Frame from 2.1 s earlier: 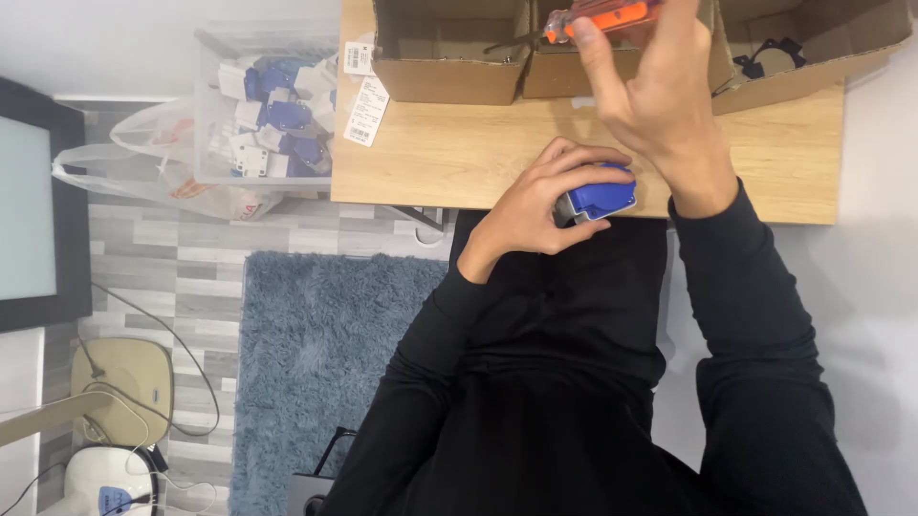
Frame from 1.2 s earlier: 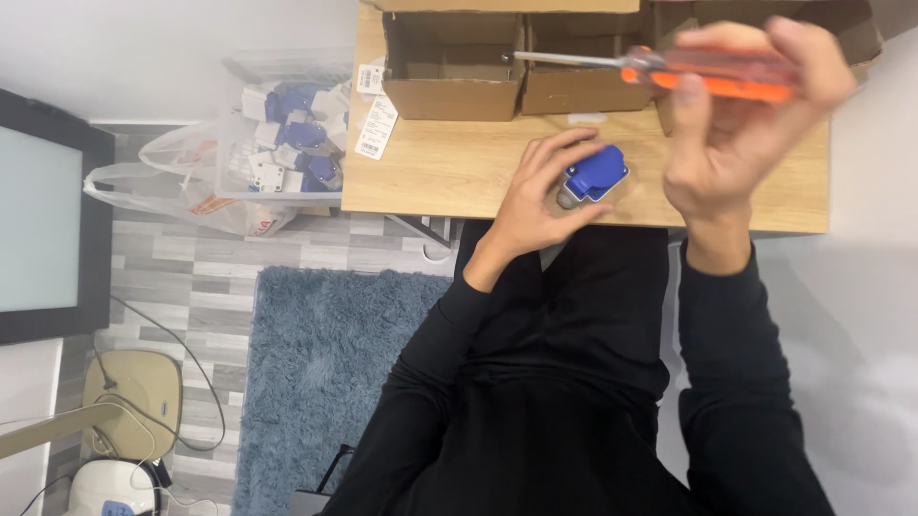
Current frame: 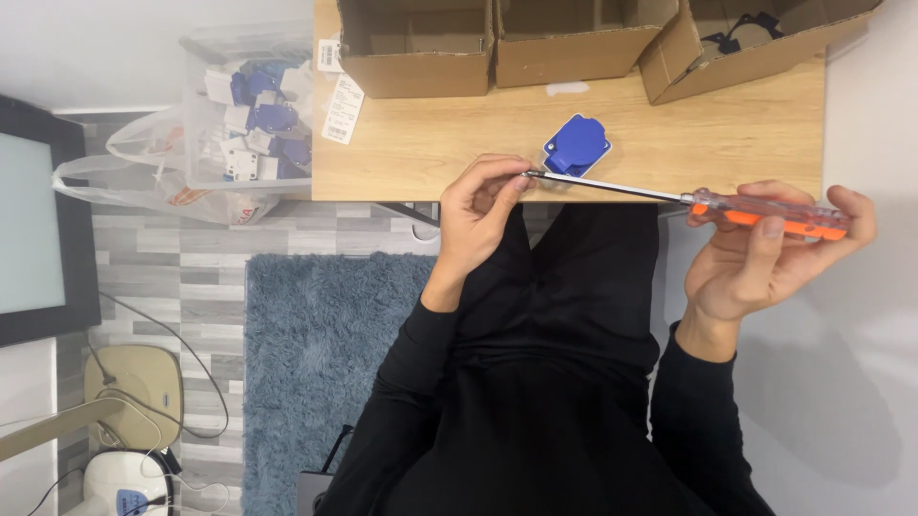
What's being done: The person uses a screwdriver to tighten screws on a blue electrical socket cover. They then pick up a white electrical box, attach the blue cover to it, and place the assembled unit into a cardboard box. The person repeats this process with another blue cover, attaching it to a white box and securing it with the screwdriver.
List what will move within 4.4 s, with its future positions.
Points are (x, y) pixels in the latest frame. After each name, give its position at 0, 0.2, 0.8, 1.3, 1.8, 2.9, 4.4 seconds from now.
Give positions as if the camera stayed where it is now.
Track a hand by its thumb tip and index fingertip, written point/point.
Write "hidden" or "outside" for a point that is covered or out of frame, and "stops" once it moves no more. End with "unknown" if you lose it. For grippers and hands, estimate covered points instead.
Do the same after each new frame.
orange-handled screwdriver: (699, 204) (697, 211) (700, 214) (725, 201) (752, 147) (695, 120) (689, 128)
small metal screw: (528, 175) (534, 184) (539, 209) (545, 226) (592, 181) (592, 175) (594, 187)
left hand: (523, 181)/(527, 168) (526, 190)/(532, 179) (529, 214)/(534, 211) (552, 234)/(550, 213) (567, 188)/(567, 126) (579, 193)/(588, 144) (577, 199)/(586, 148)
right hand: (772, 208)/(831, 197) (771, 215)/(826, 199) (778, 217)/(846, 188) (818, 185)/(880, 146) (858, 136)/(857, 91) (741, 103)/outside (643, 133)/(778, 26)

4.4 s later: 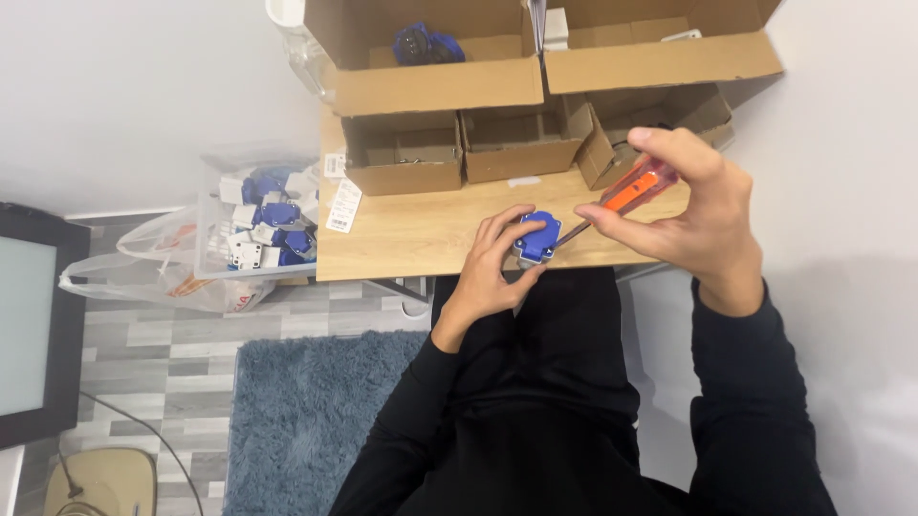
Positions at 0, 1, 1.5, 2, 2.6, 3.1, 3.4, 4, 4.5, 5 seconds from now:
right hand: (579, 211)/(646, 142) (595, 202)/(644, 126) (626, 208)/(640, 131) (589, 207)/(634, 133) (622, 207)/(625, 124) (578, 199)/(637, 138) (583, 208)/(616, 134) (582, 200)/(620, 142) (622, 212)/(606, 143) (571, 205)/(612, 146)

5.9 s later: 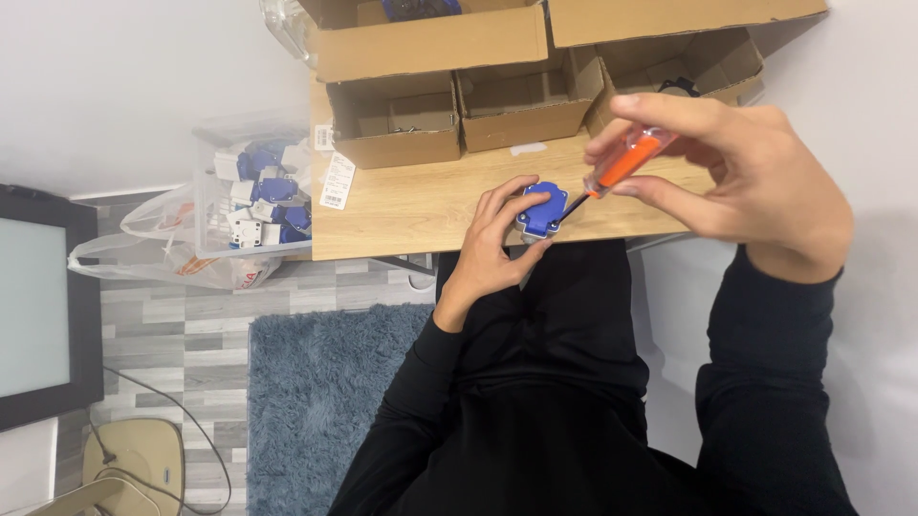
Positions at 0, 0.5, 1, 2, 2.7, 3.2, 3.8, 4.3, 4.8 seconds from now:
orange-handled screwdriver: (598, 186) (599, 175) (595, 180) (589, 185) (610, 335) (572, 434) (559, 419) (614, 310) (665, 207)
white socket box with blue cover: (541, 209) (540, 211) (540, 211) (536, 217) (532, 214) (535, 213) (546, 207) (567, 145) outside
small metal screw: (552, 225) (553, 227) (553, 231) (551, 260) (545, 226) (547, 225) hidden hidden hidden
left hand: (549, 240)/(548, 197) (548, 240)/(547, 197) (547, 240)/(548, 197) (550, 243)/(543, 202) (545, 241)/(541, 196) (557, 235)/(533, 174) (566, 235)/(546, 175) (576, 183)/(578, 101) (581, 61)/outside
right hand: (623, 191)/(617, 106) (560, 178)/(611, 114) (616, 179)/(615, 86) (570, 146)/(607, 110) (592, 343)/(605, 293) (560, 464)/(543, 438) (571, 445)/(570, 434) (584, 345)/(577, 315) (833, 14)/outside

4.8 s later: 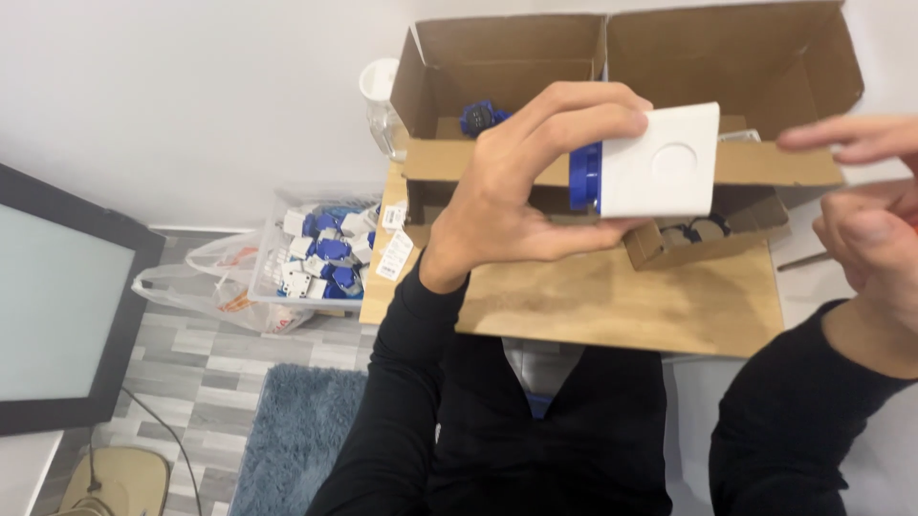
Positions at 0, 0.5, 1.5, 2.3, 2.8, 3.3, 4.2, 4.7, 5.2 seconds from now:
orange-handled screwdriver: (704, 331) (821, 146) (768, 133) (739, 138) (712, 132) (725, 113) (711, 113) (707, 123) (727, 102)
white socket box with blue cover: (645, 162) (626, 128) (642, 134) (641, 109) (635, 110) (641, 107) (631, 89) (627, 94) (644, 84)
left hand: (646, 216)/(633, 125) (636, 159)/(649, 67) (640, 162)/(653, 64) (636, 150)/(628, 55) (619, 102)/(624, 33) (638, 160)/(645, 46) (628, 129)/(630, 25) (626, 111)/(639, 42) (632, 131)/(649, 64)
right hand: (849, 206)/(837, 152) (694, 200)/(743, 71) (656, 157)/(699, 76) (636, 171)/(701, 57) (620, 165)/(687, 58) (634, 164)/(684, 61) (621, 175)/(691, 30) (629, 132)/(679, 50) (643, 134)/(694, 28)

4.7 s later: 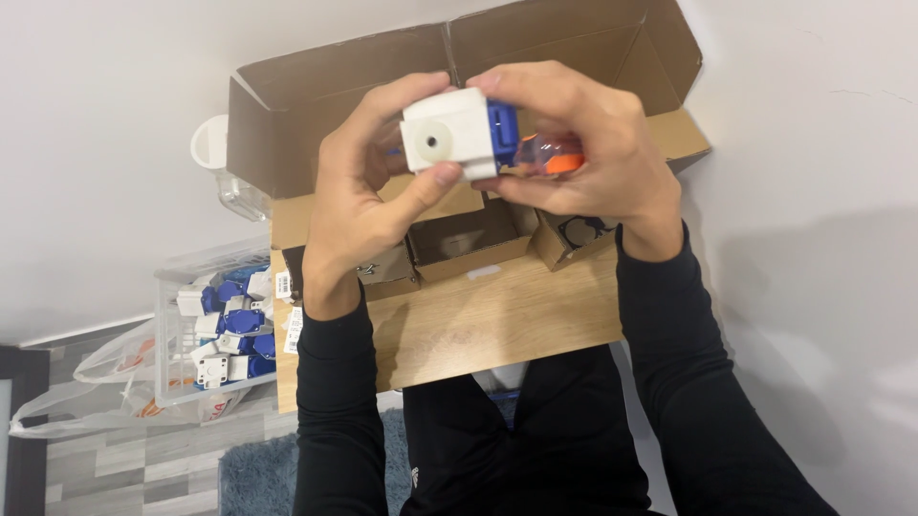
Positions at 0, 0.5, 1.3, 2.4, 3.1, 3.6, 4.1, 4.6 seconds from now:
orange-handled screwdriver: (546, 155) (559, 129) (545, 140) (537, 168) (494, 278) (476, 324) (386, 373) (393, 383)
white socket box with blue cover: (458, 136) (471, 123) (456, 124) (323, 115) (153, 237) (226, 303) (220, 288) hidden
left hand: (456, 163)/(444, 86) (470, 183)/(457, 115) (472, 176)/(446, 108) (349, 160)/(269, 71) (107, 237)/(142, 212) (215, 296)/(220, 296) (185, 274)/(182, 266) (326, 147)/(308, 132)
right hand: (474, 175)/(490, 86) (487, 177)/(501, 57) (470, 177)/(487, 64) (522, 173)/(545, 119) unknown

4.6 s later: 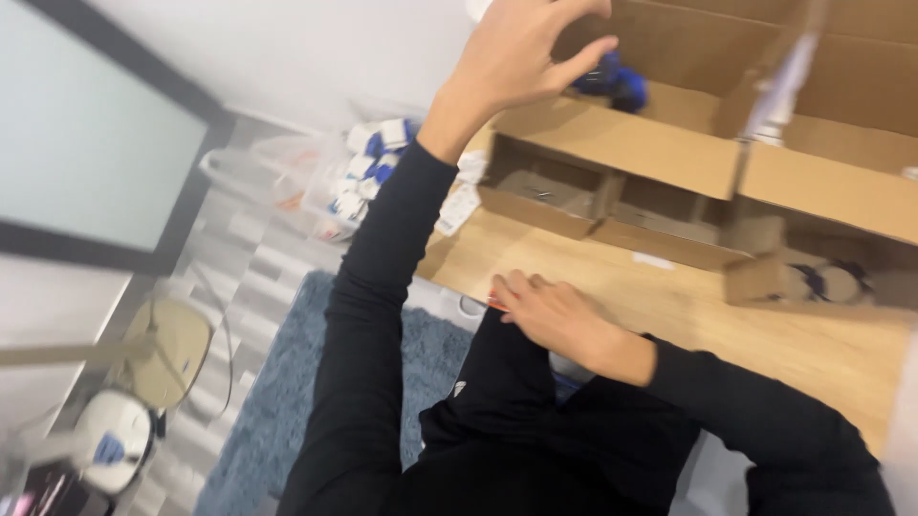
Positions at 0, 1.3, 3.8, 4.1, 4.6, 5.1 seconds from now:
orange-handled screwdriver: (499, 302) (575, 286) stops
blue socket cover with black insert: (597, 72) (639, 44) (627, 341) (625, 336) (632, 333) (632, 333)
black rubber gasket: hidden hidden hidden (675, 348) (648, 347) (643, 335)
left hand: (607, 46)/(598, 21) (663, 56)/(652, 49) (638, 385)/(641, 312) (628, 370)/(625, 308) (624, 342)/(627, 335) (624, 340)/(630, 336)
right hand: (505, 315)/(502, 280) (566, 304)/(562, 259) unknown

